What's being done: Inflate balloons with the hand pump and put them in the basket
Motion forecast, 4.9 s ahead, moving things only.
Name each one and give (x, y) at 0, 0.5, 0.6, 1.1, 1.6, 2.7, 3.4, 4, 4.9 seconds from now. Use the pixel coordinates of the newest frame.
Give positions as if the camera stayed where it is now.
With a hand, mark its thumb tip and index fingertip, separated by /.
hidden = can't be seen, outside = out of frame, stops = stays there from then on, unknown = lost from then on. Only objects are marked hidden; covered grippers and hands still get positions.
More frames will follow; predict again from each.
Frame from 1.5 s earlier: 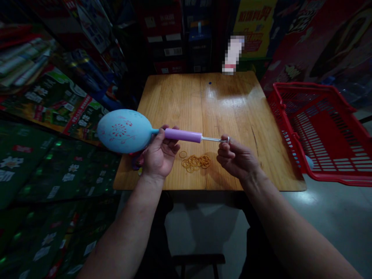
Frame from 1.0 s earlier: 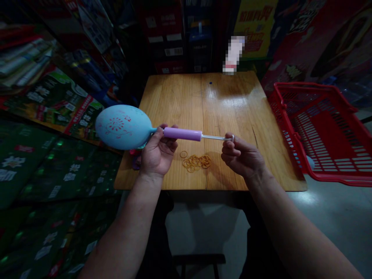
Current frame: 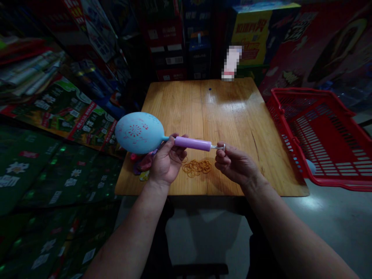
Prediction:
light blue patterned balloon: (139, 133) (141, 132) (136, 134) (139, 134) (142, 131) (98, 130) (101, 130) (109, 145) hidden
purple hand pump: (192, 143) (194, 145) (190, 143) (193, 145) (196, 148) (201, 143) (174, 158) stops
left hand: (171, 137)/(175, 134) (175, 139)/(179, 136) (169, 136)/(174, 134) (175, 139)/(179, 137) (178, 141)/(182, 138) (137, 133)/(143, 132) (136, 137)/(142, 138) (143, 161)/(150, 161) unknown
right hand: (225, 147)/(221, 144) (221, 149)/(217, 147) (226, 146)/(222, 144) (220, 150)/(215, 148) (209, 152)/(210, 156) (210, 146)/(212, 152) (173, 169)/(174, 161) (175, 190)/(175, 188) unknown

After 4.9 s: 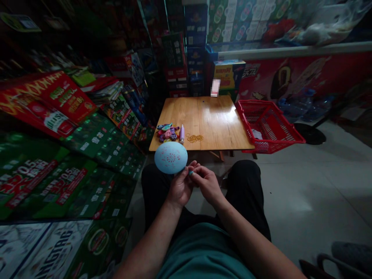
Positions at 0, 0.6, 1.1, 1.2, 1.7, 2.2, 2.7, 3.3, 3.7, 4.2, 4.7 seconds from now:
light blue patterned balloon: (171, 157) (169, 167) (194, 176) (182, 173) (186, 181) (179, 178) (174, 170) (176, 170) (185, 187) (187, 188) (187, 185)
orange rubber band: (188, 135) (188, 135) (188, 135) (188, 135) (188, 135) (188, 135) (186, 140) (182, 150) (188, 168) (184, 167) (187, 172)
left hand: (189, 168)/(191, 169) (191, 177)/(194, 175) (196, 190)/(199, 186) (195, 189)/(199, 180) (191, 180)/(195, 176) (179, 167)/(182, 168) (173, 160)/(175, 162) (172, 155)/(174, 156) (181, 167)/(183, 167) (184, 166)/(181, 162) (184, 172)/(184, 169)
right hand: (192, 174)/(194, 176) (192, 179)/(191, 187) (201, 177)/(203, 186) (197, 179)/(199, 188) (192, 175)/(196, 183) (185, 152)/(187, 157) (185, 132)/(187, 132) (181, 146)/(182, 145) (186, 162)/(188, 160) (182, 169)/(185, 167) (188, 172)/(191, 175)

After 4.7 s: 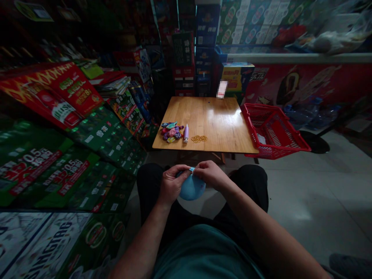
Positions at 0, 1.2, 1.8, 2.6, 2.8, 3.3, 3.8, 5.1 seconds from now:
light blue patterned balloon: (192, 186) (189, 194) (190, 198) (189, 196) (190, 197) (191, 193) (191, 184) (261, 126)
left hand: (190, 172)/(190, 169) (191, 174)/(189, 171) (191, 177)/(191, 175) (193, 177)/(193, 175) (193, 178)/(193, 174) (192, 172)/(192, 169) (193, 163)/(192, 158) (270, 121)/(270, 113)
right hand: (194, 172)/(196, 176) (191, 173)/(194, 177) (195, 177)/(197, 180) (191, 174)/(194, 178) (192, 174)/(194, 177) (193, 169)/(194, 173) (201, 164)/(200, 165) unknown

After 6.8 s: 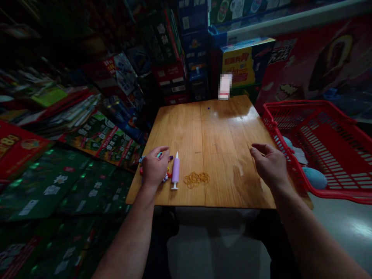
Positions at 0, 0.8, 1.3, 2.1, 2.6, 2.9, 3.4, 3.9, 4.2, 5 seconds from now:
purple hand pump: (176, 170) (176, 170) (176, 170) (176, 170) (176, 170) (176, 170) (176, 170) (176, 170) (176, 170) (184, 166)
mint green balloon: (157, 157) (163, 154) (194, 169) (198, 166) (196, 165) (197, 165) (198, 166) (197, 164) (197, 167) (161, 153)
left hand: (169, 150)/(169, 147) (153, 149)/(154, 150) (187, 162)/(190, 163) (191, 162)/(193, 167) (193, 162)/(193, 164) (194, 163)/(196, 165) (196, 163)/(198, 166) (192, 159)/(193, 164) (196, 163)/(197, 164) (161, 152)/(161, 152)
right hand: (252, 147)/(252, 145) (201, 154)/(201, 153) (197, 161)/(197, 162) (202, 161)/(204, 165) (200, 162)/(202, 167) (198, 164)/(200, 165) (198, 163)/(199, 166) (202, 162)/(203, 166) (197, 163)/(199, 163) (171, 175)/(172, 171)

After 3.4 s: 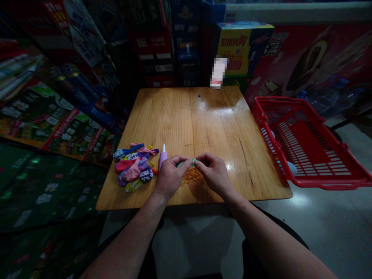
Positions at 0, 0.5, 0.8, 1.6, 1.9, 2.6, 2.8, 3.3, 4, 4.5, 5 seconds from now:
purple hand pump: (163, 158) (163, 158) (163, 158) (164, 162) (168, 161) (184, 164) (187, 164) (185, 163) (183, 161) (187, 161) (189, 160)
mint green balloon: (191, 162) (190, 160) (189, 163) (141, 148) (137, 146) (154, 141) (159, 142) (164, 143) (166, 145) stops
left hand: (193, 160)/(193, 163) (187, 156)/(188, 160) (192, 160)/(192, 161) (146, 146)/(145, 146) (143, 147)/(139, 144) (164, 144)/(160, 141) (168, 145)/(164, 141) (171, 147)/(168, 143) (170, 149)/(168, 146) (173, 150)/(173, 146) (175, 155)/(177, 150)
right hand: (194, 160)/(195, 163) (198, 158)/(199, 163) (193, 160)/(195, 159) (160, 176)/(161, 170) (165, 174)/(168, 165) (194, 175)/(191, 168) (196, 175)/(193, 168) (194, 171)/(189, 167) (191, 168)/(188, 166) (192, 167)/(190, 164) (195, 169)/(193, 161)

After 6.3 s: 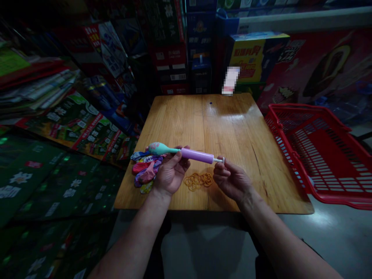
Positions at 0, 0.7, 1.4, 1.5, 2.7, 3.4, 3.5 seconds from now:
purple hand pump: (196, 156) (198, 157) (189, 151) (189, 151) (196, 156) stops
mint green balloon: (159, 149) (163, 151) (151, 150) (149, 150) (156, 151) (161, 152) (160, 150)
left hand: (179, 153)/(179, 147) (179, 151)/(181, 148) (173, 149)/(174, 144) (173, 150)/(175, 145) (177, 152)/(179, 147) (182, 154)/(184, 148) (180, 152)/(182, 147)
right hand: (225, 161)/(222, 159) (226, 160)/(223, 158) (234, 158)/(234, 154) (233, 158)/(233, 155) (228, 160)/(228, 158) (222, 163)/(220, 160) (224, 162)/(223, 159)

